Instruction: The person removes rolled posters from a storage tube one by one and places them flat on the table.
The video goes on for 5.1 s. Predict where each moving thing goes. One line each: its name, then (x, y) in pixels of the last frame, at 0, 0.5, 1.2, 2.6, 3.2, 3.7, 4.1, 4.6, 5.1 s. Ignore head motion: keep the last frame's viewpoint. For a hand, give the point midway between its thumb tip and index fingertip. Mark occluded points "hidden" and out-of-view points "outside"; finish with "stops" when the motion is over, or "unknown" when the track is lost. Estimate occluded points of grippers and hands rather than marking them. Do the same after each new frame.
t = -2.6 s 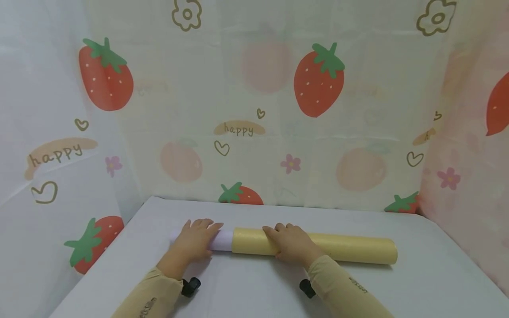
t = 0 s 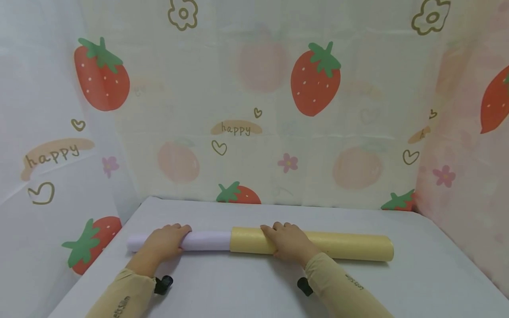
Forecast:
rolled lavender poster: (189, 241) (180, 242) (175, 243) (178, 248) (181, 251) (176, 255) (182, 258) (198, 267) (207, 270)
yellow cardboard storage tube: (312, 245) (312, 244) (313, 244) (323, 243) stops
left hand: (189, 236) (180, 238) (175, 238) (178, 243) (180, 246) (177, 250) (184, 252) (196, 259) (203, 262)

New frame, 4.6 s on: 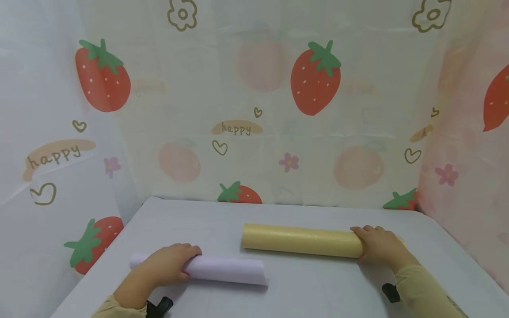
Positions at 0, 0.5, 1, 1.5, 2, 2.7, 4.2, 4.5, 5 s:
rolled lavender poster: (199, 268) (207, 271) (209, 272) (211, 271) (222, 272) (255, 277) (265, 281) stops
yellow cardboard storage tube: (323, 242) (322, 242) (322, 241) (306, 228) (289, 213) (277, 208) (274, 213) stops
left hand: (197, 260) (204, 262) (205, 263) (208, 263) (218, 263) (245, 268) (253, 273) stops
right hand: (345, 239) (346, 241) (345, 240) (337, 226) (320, 214) (303, 208) (297, 214) (296, 214) (294, 209)

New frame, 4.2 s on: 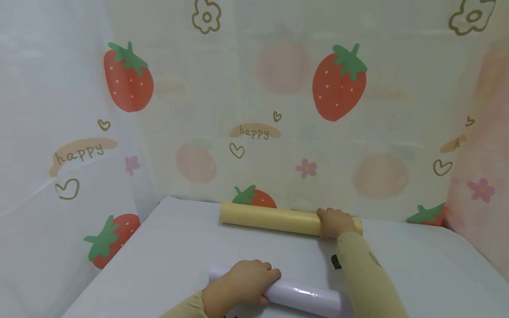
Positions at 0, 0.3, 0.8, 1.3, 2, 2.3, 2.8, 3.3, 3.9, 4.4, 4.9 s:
right hand: (313, 222) (313, 223) (310, 218) (311, 214) (313, 209) (315, 210) (324, 220) (329, 245) (319, 277) (318, 285) (318, 286)

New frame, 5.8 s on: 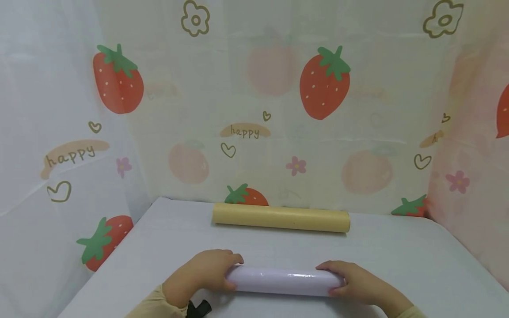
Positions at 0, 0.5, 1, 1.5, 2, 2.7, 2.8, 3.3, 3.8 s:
left hand: (237, 268) (237, 271) (239, 265) (238, 269) (242, 270) (242, 277) (243, 277) (243, 274) (246, 271)
right hand: (314, 272) (316, 270) (319, 263) (321, 261) (324, 257) (322, 263) (322, 264) (324, 257) (325, 247)

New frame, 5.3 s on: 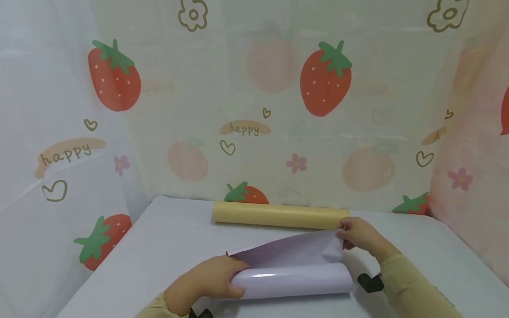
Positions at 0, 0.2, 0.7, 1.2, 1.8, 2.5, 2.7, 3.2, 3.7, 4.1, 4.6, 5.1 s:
rolled lavender poster: (286, 267) (287, 265) (288, 264) (289, 263) (292, 259) (294, 259) (294, 258) (297, 259) (298, 257) (300, 257) stops
left hand: (245, 273) (244, 273) (244, 276) (247, 267) (243, 277) (251, 272) (249, 273) (245, 276) (248, 281) (247, 281) (255, 281) (252, 267)
right hand: (328, 229) (330, 228) (331, 226) (332, 223) (334, 217) (335, 213) (335, 213) (337, 211) (338, 211) (338, 210) (340, 210) (342, 207)

